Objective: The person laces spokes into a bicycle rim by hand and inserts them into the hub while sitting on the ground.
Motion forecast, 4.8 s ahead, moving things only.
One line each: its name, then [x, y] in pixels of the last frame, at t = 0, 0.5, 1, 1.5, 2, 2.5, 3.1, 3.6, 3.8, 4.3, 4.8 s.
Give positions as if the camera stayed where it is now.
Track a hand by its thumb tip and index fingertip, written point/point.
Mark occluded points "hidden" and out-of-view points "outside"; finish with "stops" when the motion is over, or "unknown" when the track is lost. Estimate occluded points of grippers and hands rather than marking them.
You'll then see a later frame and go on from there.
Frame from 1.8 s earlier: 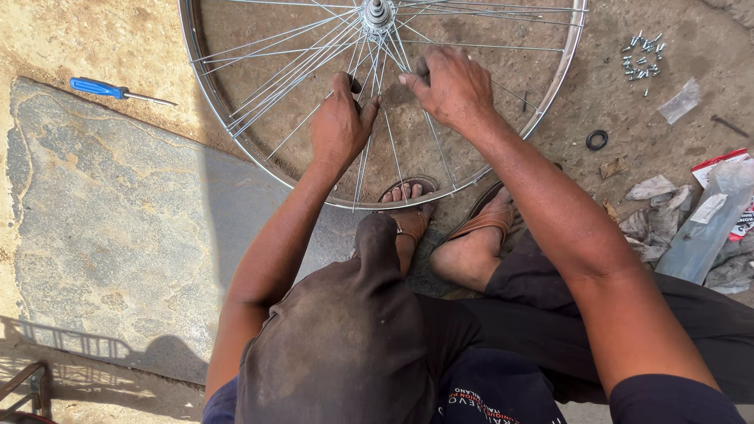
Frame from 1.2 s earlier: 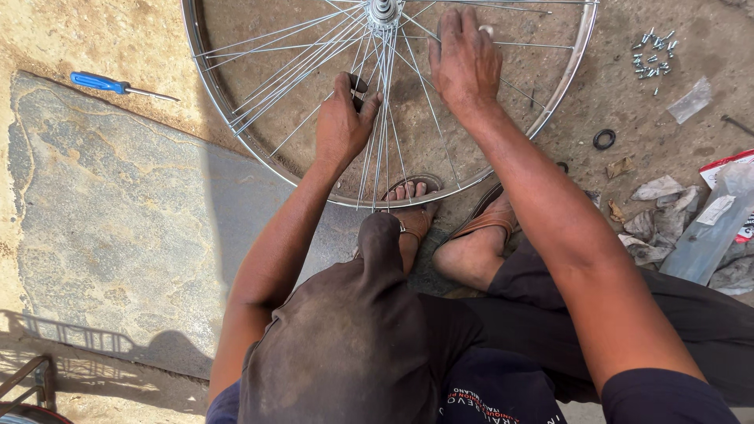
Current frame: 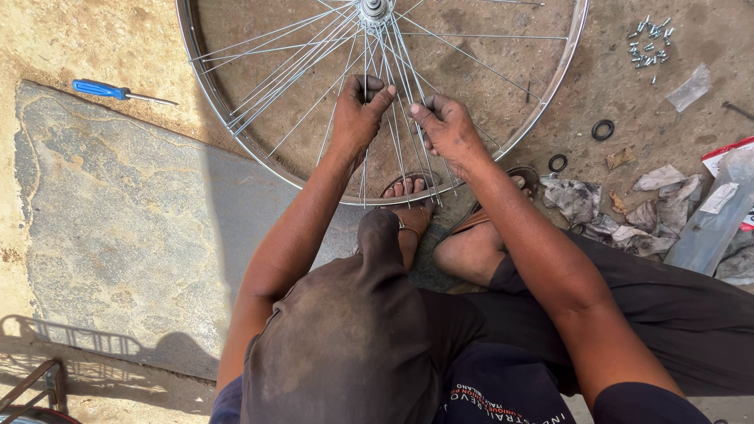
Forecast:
spoked silver bicycle wheel: [376, 39] [376, 40] [378, 42] [379, 47] [378, 48] [364, 61] [365, 5] outside outside outside outside
left hand: [393, 89]/[380, 89] [399, 83]/[391, 87] [375, 91]/[349, 80] [341, 90]/[323, 75] [421, 128]/[422, 87] [418, 122]/[424, 101] [450, 33]/[434, 24] [524, 42]/[512, 17] [526, 29]/[512, 24] [516, 33]/[496, 31] [510, 62]/[476, 53]
right hand: [413, 108]/[415, 120] [416, 132]/[408, 130] [445, 106]/[424, 112] [450, 96]/[446, 94] [437, 171]/[447, 160] [451, 195]/[451, 188] [560, 89]/[549, 85] [631, 43]/[652, 37] [630, 42]/[652, 37] [633, 38]/[647, 37] [640, 42]/[653, 43]

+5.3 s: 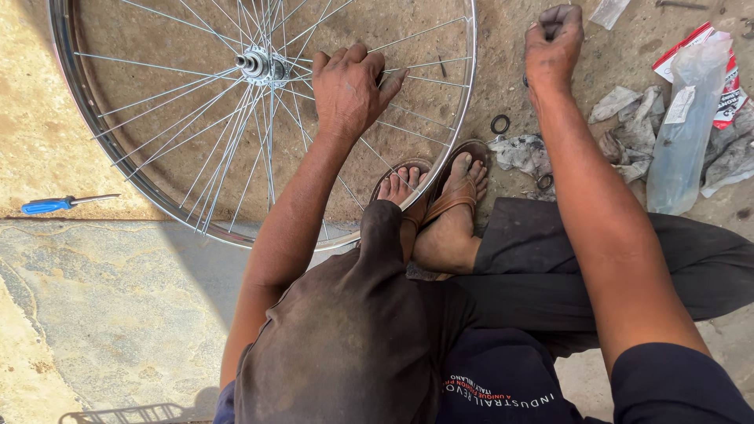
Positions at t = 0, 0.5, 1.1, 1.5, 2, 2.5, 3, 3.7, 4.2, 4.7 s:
spoked silver bicycle wheel: [262, 71] [260, 78] [261, 80] [260, 81] [261, 83] [260, 85] [260, 86] [261, 88] [265, 91] [255, 80]
right hand: [534, 28]/[543, 17] [492, 74]/[492, 66] [476, 59]/[475, 53] [469, 63]/[471, 59] [468, 65]/[471, 59] [471, 63]/[471, 59] [469, 74]/[467, 58] [470, 65]/[466, 60] [471, 66]/[467, 61] [467, 73]/[463, 66]

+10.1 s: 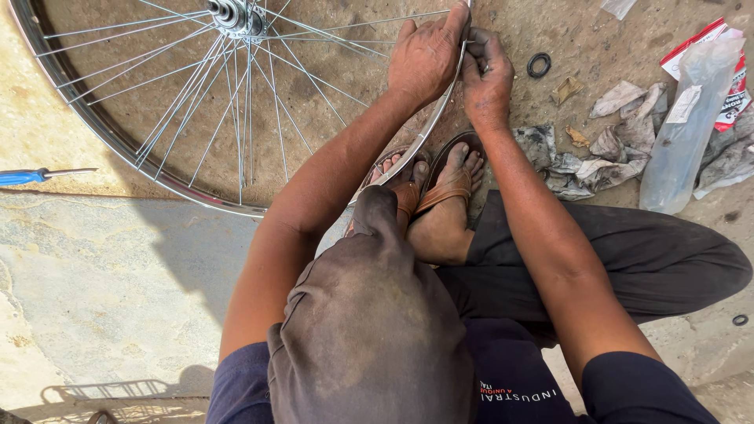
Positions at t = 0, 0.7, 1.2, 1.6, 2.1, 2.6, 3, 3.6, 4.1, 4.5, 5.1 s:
spoked silver bicycle wheel: [240, 35] [236, 37] [240, 32] [234, 36] [231, 50] stops
left hand: [455, 39]/[461, 18] [451, 40]/[458, 14] [455, 40]/[463, 18] [455, 31]/[465, 9] [424, 105]/[420, 93] [418, 103]/[427, 93] [419, 101]/[426, 94] [418, 100]/[427, 91] [417, 102]/[428, 90] [418, 99]/[428, 89] [424, 89]/[422, 87]

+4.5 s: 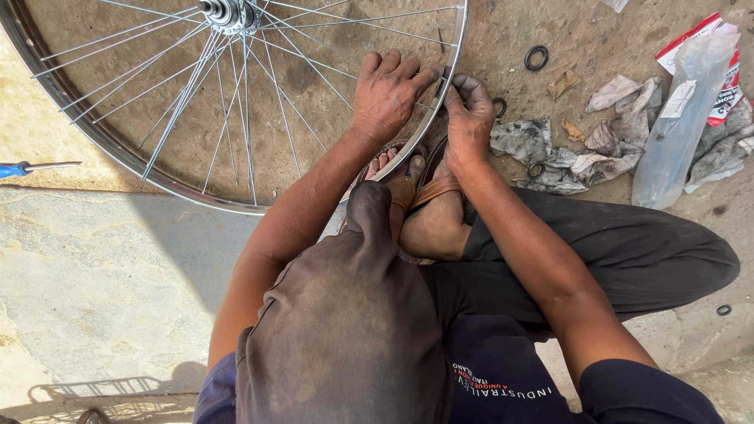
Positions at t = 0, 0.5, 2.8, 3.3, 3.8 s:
spoked silver bicycle wheel: [231, 34] [233, 30] [245, 50] [231, 41] [269, 27]
right hand: [446, 87]/[450, 82] [444, 88]/[449, 80] [451, 82]/[460, 72] [444, 78]/[454, 65] [463, 80]/[462, 68]

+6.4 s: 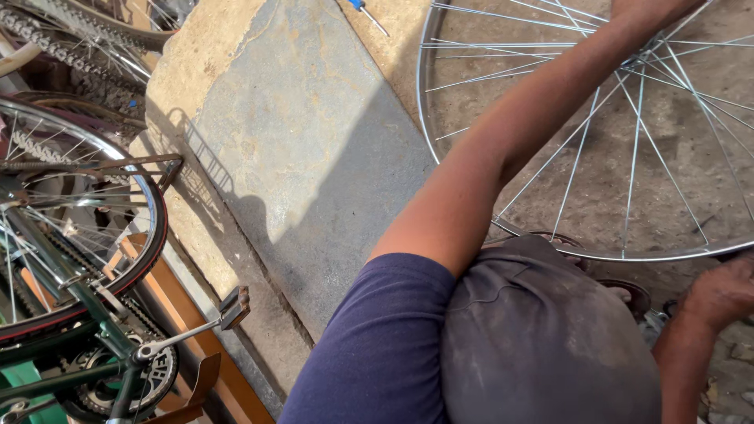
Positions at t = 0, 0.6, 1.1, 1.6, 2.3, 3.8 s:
spoked silver bicycle wheel: hidden [687, 39] [668, 47] [662, 50] [653, 60] [641, 71]
right hand: [736, 249]/outside outside outside outside outside [719, 276]/[726, 274]

